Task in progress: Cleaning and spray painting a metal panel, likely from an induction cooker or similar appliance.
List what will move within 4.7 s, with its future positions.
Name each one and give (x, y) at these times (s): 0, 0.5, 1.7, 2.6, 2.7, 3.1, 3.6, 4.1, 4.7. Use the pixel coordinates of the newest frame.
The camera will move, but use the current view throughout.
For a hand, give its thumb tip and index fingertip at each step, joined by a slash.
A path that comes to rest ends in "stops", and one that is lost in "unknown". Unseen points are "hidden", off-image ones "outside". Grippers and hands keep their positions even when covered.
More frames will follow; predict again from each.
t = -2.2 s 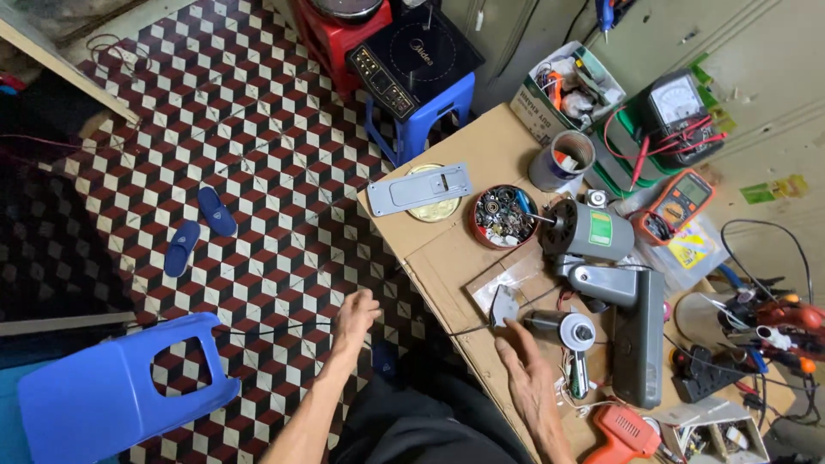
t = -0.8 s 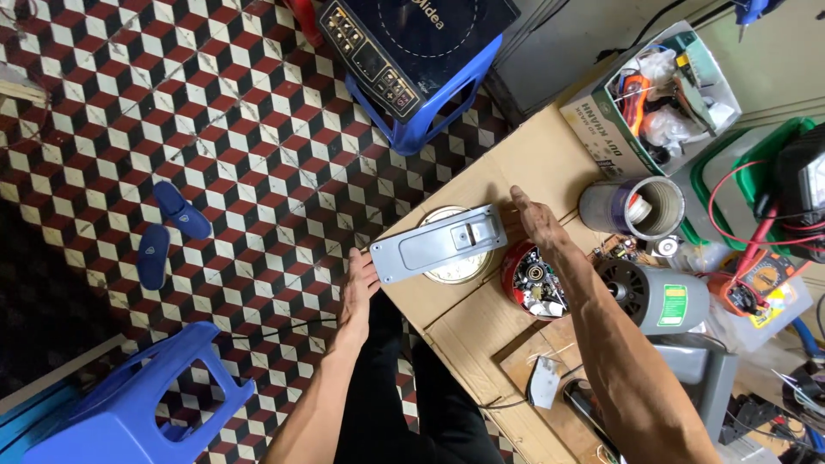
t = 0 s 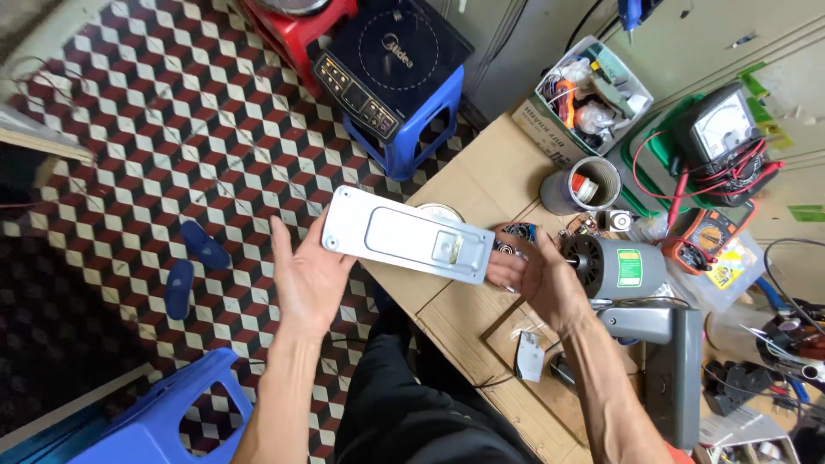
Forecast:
grey metal panel: (409, 235) (433, 220) (475, 246) (484, 315) (475, 317) (437, 319) (334, 306) (109, 147) outside
black spray paint can: (565, 370) (565, 370) (565, 370) (596, 377) (617, 376) (633, 380) (495, 360) (255, 183) outside
left hand: (272, 221)/(345, 201) (353, 226)/(441, 197) (398, 240)/(491, 228) (408, 300)/(499, 310) (400, 305)/(491, 313) (351, 315)/(454, 309) (241, 325)/(358, 285) outside/(149, 125) outside
right hand: (542, 226)/(495, 237) (580, 290)/(518, 277) (698, 460)/(685, 433) (608, 388)/(663, 380) (640, 390)/(703, 379) (743, 393)/(709, 318) (517, 373)/(519, 289) (161, 207)/(148, 144) outside

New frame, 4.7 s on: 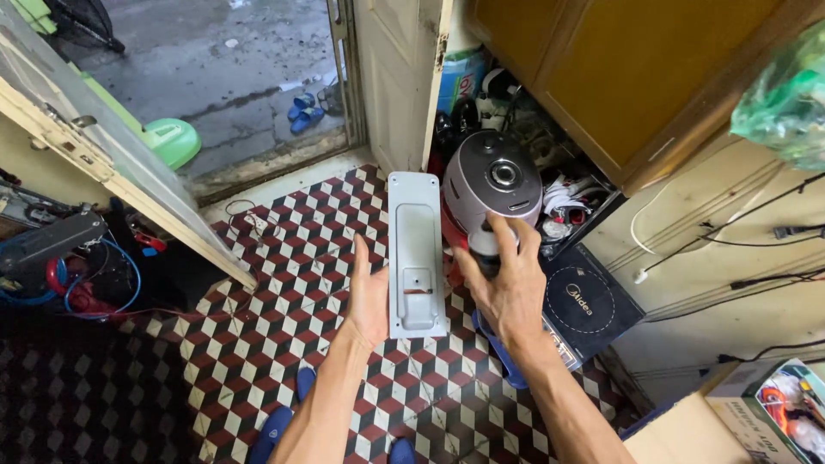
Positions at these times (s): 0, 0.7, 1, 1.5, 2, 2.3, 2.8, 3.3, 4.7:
grey metal panel: (416, 254) (411, 247) (414, 262) (411, 267) (412, 279) (415, 280) (457, 301) (468, 306) (457, 325)
black spray paint can: (487, 253) (437, 282) (454, 240) (437, 316) (441, 318) (479, 320) (508, 387) (514, 394) (540, 411)
left hand: (350, 239)/(435, 248) (358, 233)/(427, 247) (367, 248)/(426, 264) (361, 252)/(426, 269) (356, 263)/(425, 281) (358, 261)/(431, 281) (405, 272)/(466, 309) (415, 280)/(479, 312) (400, 298)/(470, 330)
right hand: (454, 256)/(489, 215) (418, 296)/(437, 255) (426, 252)/(451, 212) (413, 327)/(438, 287) (417, 331)/(444, 290) (449, 322)/(482, 286) (475, 385)/(517, 353) (477, 391)/(518, 358) (508, 395)/(549, 366)

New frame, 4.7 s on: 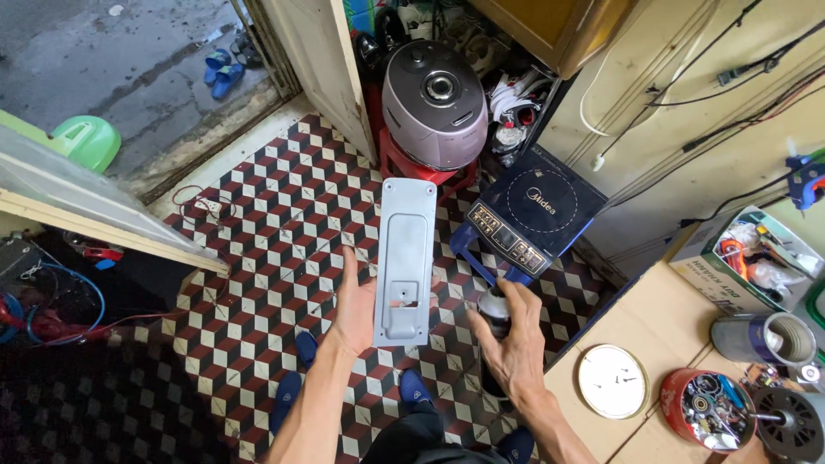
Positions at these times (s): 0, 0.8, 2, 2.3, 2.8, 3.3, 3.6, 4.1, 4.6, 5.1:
grey metal panel: (405, 262) (405, 276) (453, 326) (554, 371) (614, 384) (617, 374) (631, 386) stops
black spray paint can: (495, 325) (451, 301) (568, 398) outside outside outside outside outside outside (702, 317)
left hand: (339, 249)/(423, 263) (349, 264)/(418, 276) (411, 291)/(458, 329) (525, 326)/(559, 377) (598, 340)/(616, 389) (612, 342)/(590, 352) (619, 341)/(601, 344) outside outside (719, 345)/(690, 304)
right hand: (468, 316)/(502, 279) (423, 309)/(455, 270) (533, 394)/(594, 368) outside outside outside outside outside outside outside

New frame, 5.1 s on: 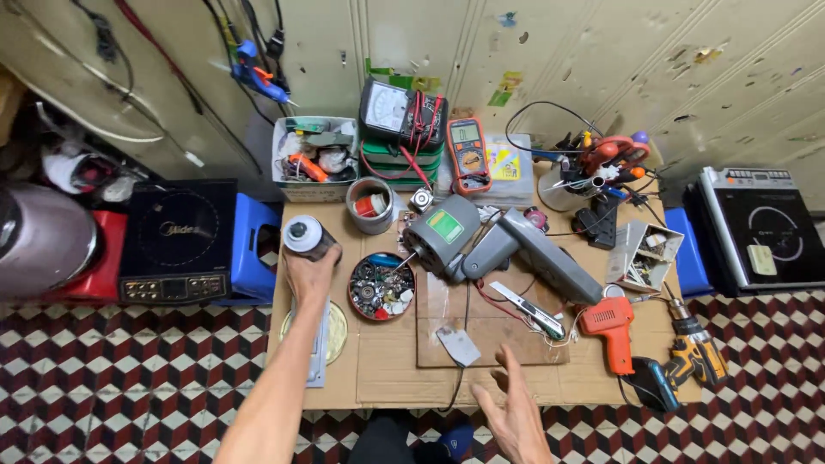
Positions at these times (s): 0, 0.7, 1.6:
black spray paint can: (309, 241) (328, 218) (328, 218)
left hand: (339, 248)/(301, 236) (337, 256)/(316, 242) (511, 330)/(498, 315)
right hand: (472, 388)/(504, 339) (500, 403)/(528, 381) (532, 322)/(522, 325)

